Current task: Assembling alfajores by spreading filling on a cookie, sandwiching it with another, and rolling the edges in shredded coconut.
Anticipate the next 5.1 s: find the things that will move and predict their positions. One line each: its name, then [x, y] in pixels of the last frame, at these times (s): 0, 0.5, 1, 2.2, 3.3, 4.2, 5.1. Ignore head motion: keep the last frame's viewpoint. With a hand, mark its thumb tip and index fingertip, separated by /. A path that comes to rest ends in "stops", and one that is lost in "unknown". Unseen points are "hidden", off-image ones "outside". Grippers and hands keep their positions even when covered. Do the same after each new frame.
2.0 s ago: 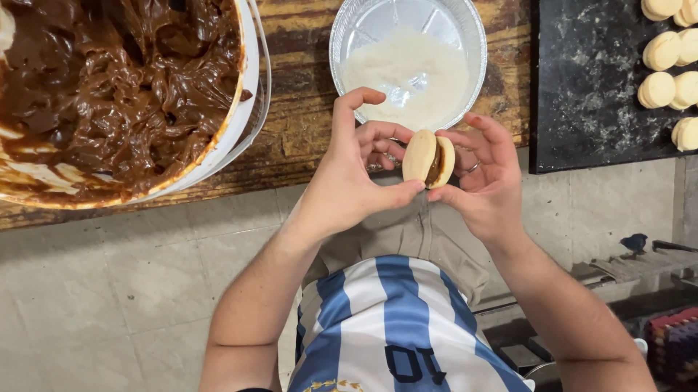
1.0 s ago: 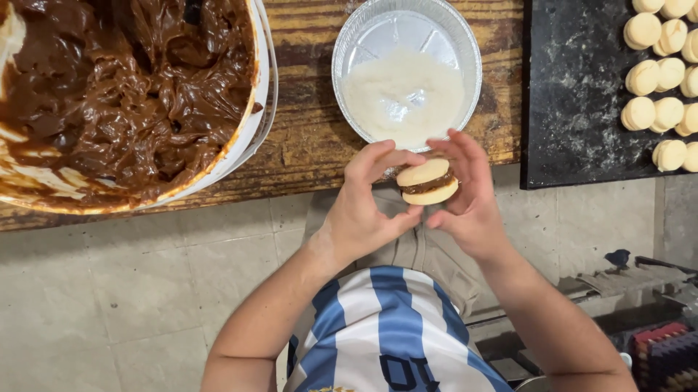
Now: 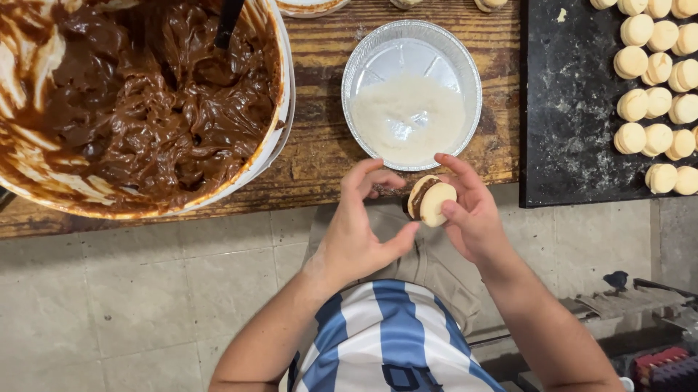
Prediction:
filled alfajor sandwich cookie: [432, 201] [428, 206] [421, 206] [410, 195] [403, 199] [399, 203] [405, 195]
left hand: [413, 232]/[374, 162] [403, 234]/[399, 185] [415, 247]/[408, 183] [419, 231]/[392, 184] [406, 225]/[388, 181] [401, 222]/[389, 179] [401, 227]/[384, 175]
right hand: [443, 204]/[438, 157] [446, 198]/[420, 170] [437, 198]/[415, 171] [425, 187]/[407, 172] [417, 190]/[403, 184] [410, 193]/[395, 184] [419, 182]/[399, 179]

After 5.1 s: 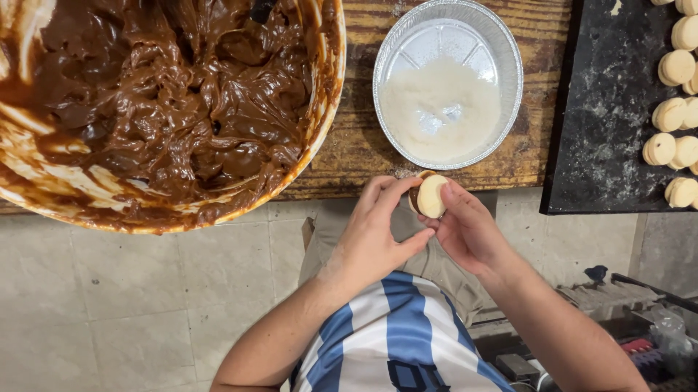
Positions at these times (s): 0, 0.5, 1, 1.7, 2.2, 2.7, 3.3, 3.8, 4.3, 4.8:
filled alfajor sandwich cookie: [431, 196] [436, 191] [444, 191] [451, 197] [460, 194] [457, 186] [484, 167] [489, 122] [444, 88] [441, 87]
left hand: [430, 235]/[417, 177] [430, 237]/[414, 185] [431, 254]/[420, 205] [404, 286]/[409, 223] [271, 281]/[204, 232] [280, 322]/[201, 249] [53, 353]/[182, 266] [361, 210]/[367, 177] [374, 149]/[373, 120] [370, 149]/[366, 115]
right hand: [449, 185]/[424, 178] [451, 189]/[436, 169] [468, 182]/[438, 174] [477, 188]/[438, 177] [488, 189]/[447, 171] [485, 179]/[449, 166] [509, 165]/[480, 151] [478, 137]/[492, 93] [444, 110]/[433, 68] [441, 112]/[439, 71]

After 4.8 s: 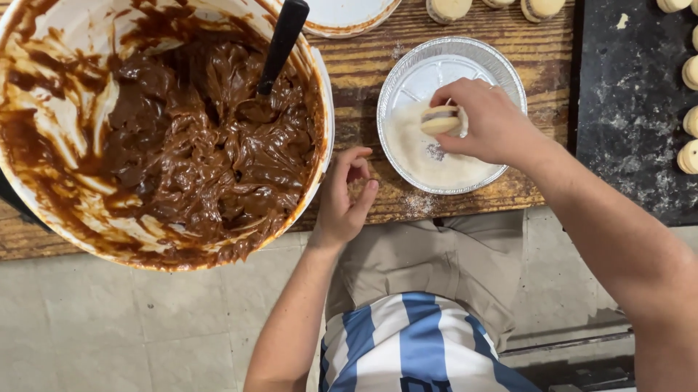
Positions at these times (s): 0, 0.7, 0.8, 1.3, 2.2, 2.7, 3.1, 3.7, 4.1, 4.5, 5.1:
filled alfajor sandwich cookie: [440, 120] [438, 128] [446, 129] [433, 130] [428, 158] [435, 163] [439, 162] [443, 162] [448, 165] [453, 165] [466, 164]
right hand: [442, 142]/[436, 106] [442, 149]/[436, 115] [445, 149]/[440, 115] [432, 150]/[427, 114] [433, 176]/[426, 141] [437, 182]/[430, 149] [442, 180]/[433, 143] [441, 183]/[437, 150] [446, 183]/[443, 148] [454, 183]/[448, 148] [465, 183]/[454, 154]

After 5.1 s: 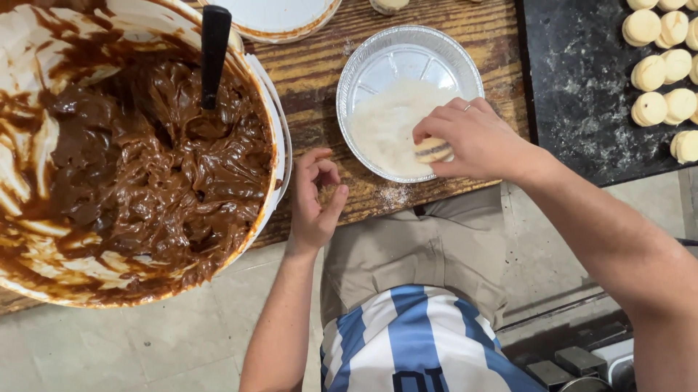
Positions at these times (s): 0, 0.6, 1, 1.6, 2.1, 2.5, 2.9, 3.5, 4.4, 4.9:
filled alfajor sandwich cookie: [433, 149] [431, 145] [434, 140] [429, 143] [434, 144] [435, 146] [483, 87] [494, 43] [500, 43] [500, 43]
round pale cookie: outside outside outside outside outside outside outside outside outside [578, 60]
round pale cookie: outside outside outside outside outside outside outside outside outside [572, 65]
left hand: [346, 187]/[328, 151] [346, 186]/[329, 150] [345, 187]/[328, 151] [343, 185]/[326, 149] [344, 186]/[326, 150] [345, 186]/[327, 150] [346, 185]/[328, 152] [340, 186]/[318, 151] [306, 198]/[284, 170] [321, 186]/[302, 153]
right hand: [435, 168]/[420, 141] [437, 165]/[427, 130] [434, 161]/[425, 121] [436, 162]/[426, 130] [438, 165]/[433, 130] [435, 165]/[426, 130] [475, 106]/[475, 77] [490, 51]/[488, 21] [568, 3]/outside [563, 84]/[578, 41]

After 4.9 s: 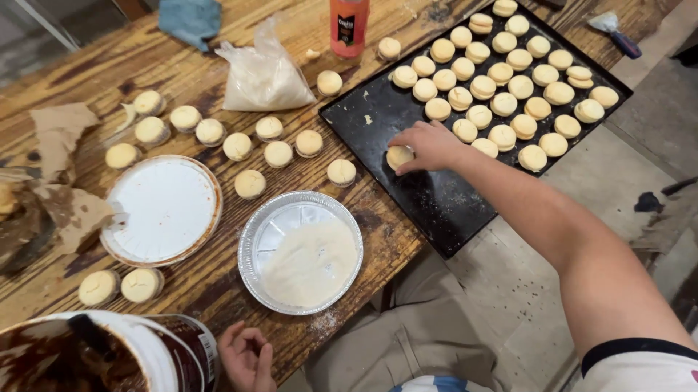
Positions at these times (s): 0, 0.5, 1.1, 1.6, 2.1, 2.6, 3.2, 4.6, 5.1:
round pale cookie: [400, 156] [400, 159] [407, 341] outside outside outside outside outside [277, 391]
round pale cookie: [398, 160] [399, 163] [426, 153] stops
black-handled spoon: [94, 339] [94, 339] [94, 339] [94, 339] [94, 339] [57, 343] [105, 389] [109, 341] [326, 331]
left hand: [266, 343]/[238, 324] [266, 339]/[241, 319] [320, 384]/[328, 327] outside outside outside outside outside/[236, 387] outside/[250, 347]
right hand: [399, 175]/[391, 145] [403, 181]/[394, 148] [416, 358]/[408, 307] outside/[356, 385] outside [95, 338]/[95, 329] outside/[117, 369] [143, 316]/[161, 310] [359, 325]/[345, 317]

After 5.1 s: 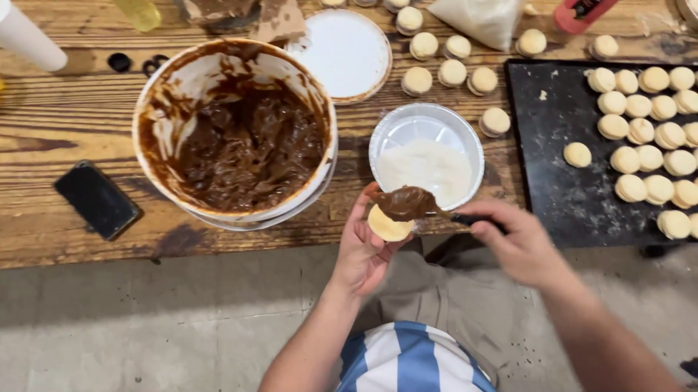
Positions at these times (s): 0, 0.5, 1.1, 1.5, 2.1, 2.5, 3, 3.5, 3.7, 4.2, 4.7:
round pale cookie: [389, 222] [416, 217] [428, 211] [426, 209] [419, 207] [418, 208] [426, 214] [426, 214] [427, 213] [427, 209] [440, 204]
black-handled spoon: [438, 213] [448, 222] [457, 229] [459, 232] [470, 236] [477, 238] [471, 224] [472, 221] [482, 216] [473, 219] [484, 220]
left hand: [376, 239]/[379, 184] [407, 231]/[403, 175] [421, 226]/[416, 175] [418, 225]/[413, 173] [411, 222]/[403, 172] [414, 223]/[398, 172] [424, 232]/[407, 174] [419, 231]/[409, 174] [416, 230]/[411, 173] [420, 225]/[413, 171] [442, 226]/[418, 166]
right hand: [472, 225]/[461, 213] [467, 243]/[465, 229] [472, 250]/[477, 237] [474, 252]/[480, 239] [487, 258]/[494, 247] [494, 260]/[498, 248] [501, 241]/[489, 232] [499, 236]/[486, 229] [504, 233]/[501, 222] [506, 235]/[487, 233] [503, 237]/[484, 236]

